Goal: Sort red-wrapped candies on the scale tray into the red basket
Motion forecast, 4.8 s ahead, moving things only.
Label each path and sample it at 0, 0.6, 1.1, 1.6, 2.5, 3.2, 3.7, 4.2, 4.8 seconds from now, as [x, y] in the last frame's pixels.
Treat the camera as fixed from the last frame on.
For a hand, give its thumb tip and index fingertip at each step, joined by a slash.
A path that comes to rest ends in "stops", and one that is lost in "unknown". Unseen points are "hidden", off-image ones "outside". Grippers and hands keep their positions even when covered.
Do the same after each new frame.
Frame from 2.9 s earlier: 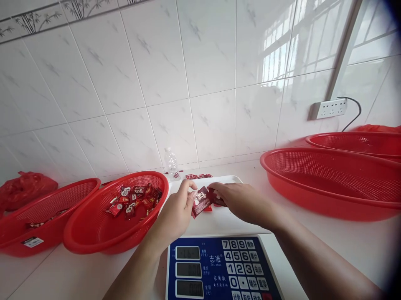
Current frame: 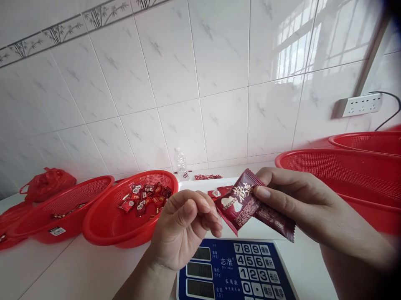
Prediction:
maroon candy packet with white and gold print: [240, 201] [242, 205] [241, 206] [242, 207] [346, 244] [305, 276] [315, 272] [295, 287] [245, 219]
dark maroon candy packet: [276, 220] [277, 225] [277, 225] [278, 225] [329, 257] [271, 261] [279, 254] [261, 268] [241, 268]
left hand: [202, 202]/[204, 214] [204, 234]/[183, 229] [204, 234]/[183, 229] [209, 243]/[186, 232] [224, 237]/[234, 232] [213, 228]/[217, 219] [212, 229]/[220, 223] [209, 224]/[215, 217] [213, 219]/[220, 215]
right hand: [251, 188]/[260, 208] [253, 191]/[262, 214] [253, 190]/[264, 212] [256, 193]/[267, 214] [344, 223]/[326, 237] [317, 283]/[297, 296] [317, 271]/[302, 272] outside [261, 298]/outside

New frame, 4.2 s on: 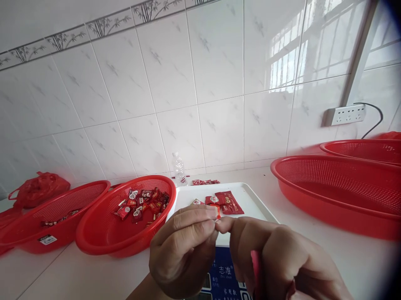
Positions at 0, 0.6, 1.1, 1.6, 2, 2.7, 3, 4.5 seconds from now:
maroon candy packet with white and gold print: [289, 292] [242, 225] [226, 203] [232, 214] [232, 214] [232, 214] [232, 214] hidden
dark maroon candy packet: [257, 273] [238, 274] [229, 244] [222, 221] hidden hidden hidden hidden
left hand: [207, 230]/[213, 223] [211, 225]/[218, 221] [192, 203]/[198, 205] [208, 204]/[211, 211] [229, 214]/[230, 216] [221, 211]/[237, 213] [224, 222]/[246, 223] [222, 232]/[242, 214]
right hand: outside outside [230, 192]/[234, 203] [228, 199]/[222, 195] [239, 219]/[226, 219] [248, 212]/[234, 216] [249, 205]/[243, 213] [237, 221]/[239, 219]

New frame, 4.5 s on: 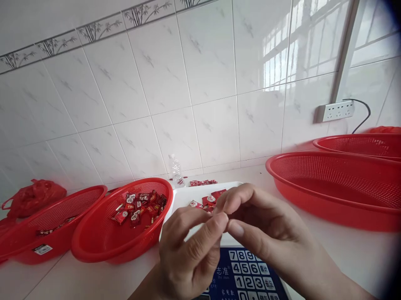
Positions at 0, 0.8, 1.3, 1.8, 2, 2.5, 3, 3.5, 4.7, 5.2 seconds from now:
left hand: [212, 234]/[227, 216] [209, 228]/[223, 215] [210, 228]/[226, 212] [209, 225]/[224, 210] [211, 227]/[227, 211] [214, 227]/[229, 210] [213, 225]/[228, 207] [214, 226]/[230, 209] [219, 243]/[228, 214] [215, 239]/[231, 225]
right hand: [223, 223]/[225, 221] [225, 224]/[233, 222] [225, 222]/[234, 222] [224, 219]/[230, 217] [224, 218]/[231, 218] [223, 216]/[233, 214] [222, 215]/[232, 216] [224, 217]/[233, 216] [233, 208]/[228, 211] [231, 220]/[225, 220]

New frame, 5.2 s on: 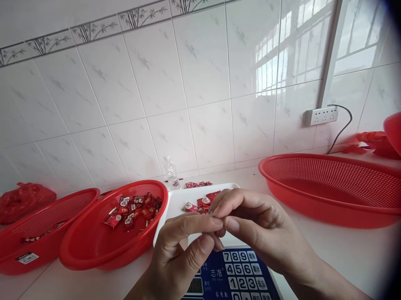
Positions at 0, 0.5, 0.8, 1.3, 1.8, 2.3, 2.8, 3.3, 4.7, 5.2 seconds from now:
left hand: [209, 241]/[224, 225] [208, 239]/[219, 210] [212, 224]/[221, 201] [207, 224]/[219, 207] [205, 225]/[220, 206] [206, 224]/[222, 206] [206, 226]/[222, 208] stops
right hand: [225, 221]/[219, 221] [223, 213]/[217, 211] [219, 212]/[225, 211] [218, 217]/[225, 213] [217, 215]/[224, 216] [220, 217]/[228, 218] [218, 218]/[226, 213] [218, 217]/[223, 216] [217, 217]/[226, 212] [218, 216]/[227, 215]

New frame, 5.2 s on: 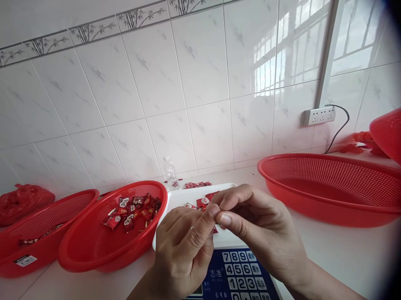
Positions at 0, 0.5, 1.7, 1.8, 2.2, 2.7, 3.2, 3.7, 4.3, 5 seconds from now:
maroon candy packet with white and gold print: [222, 224] [222, 224] [222, 224] [218, 222] [213, 219] hidden hidden hidden hidden hidden
dark maroon candy packet: [215, 229] [215, 229] [215, 229] [215, 229] [199, 229] [187, 221] stops
flat red candy packet: [211, 196] [211, 196] [211, 196] [211, 196] [211, 196] [211, 196] [198, 221] [213, 206] hidden hidden
left hand: [206, 227]/[221, 207] [205, 227]/[221, 207] [207, 208]/[205, 220] [210, 217]/[210, 218] [210, 232]/[213, 213] [196, 213]/[201, 208] [201, 219]/[199, 202] [200, 219]/[199, 204] [199, 220]/[199, 206] [199, 224]/[202, 205]
right hand: [216, 217]/[225, 215] [217, 215]/[225, 217] [221, 200]/[225, 212] [220, 213]/[222, 216] [228, 212]/[221, 214] [302, 178]/[292, 170] [209, 212]/[203, 198] [229, 194]/[219, 190] [296, 174]/[289, 169] [211, 215]/[202, 209]

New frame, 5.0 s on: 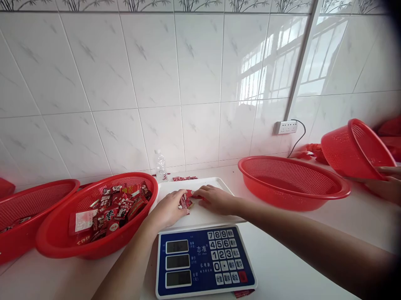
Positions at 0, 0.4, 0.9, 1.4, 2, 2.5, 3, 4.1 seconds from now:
dark maroon candy packet: [184, 202] [185, 201] [185, 202] [186, 202] [190, 199] [251, 158] [292, 186] [292, 186]
small red wrapped candies: [190, 196] [193, 194] [203, 199] [265, 167] hidden hidden hidden hidden
left hand: [190, 210]/[192, 194] [192, 207]/[190, 195] [188, 207]/[187, 193] [188, 207]/[187, 189] [196, 210]/[194, 178] [196, 195]/[195, 199] [184, 195]/[184, 198] [137, 200]/[135, 195]
right hand: [199, 203]/[191, 198] [194, 198]/[190, 190] [199, 197]/[199, 194] [261, 166]/[261, 162] [190, 203]/[185, 184] [254, 157]/[254, 152] [219, 196]/[215, 184] [223, 206]/[216, 205]

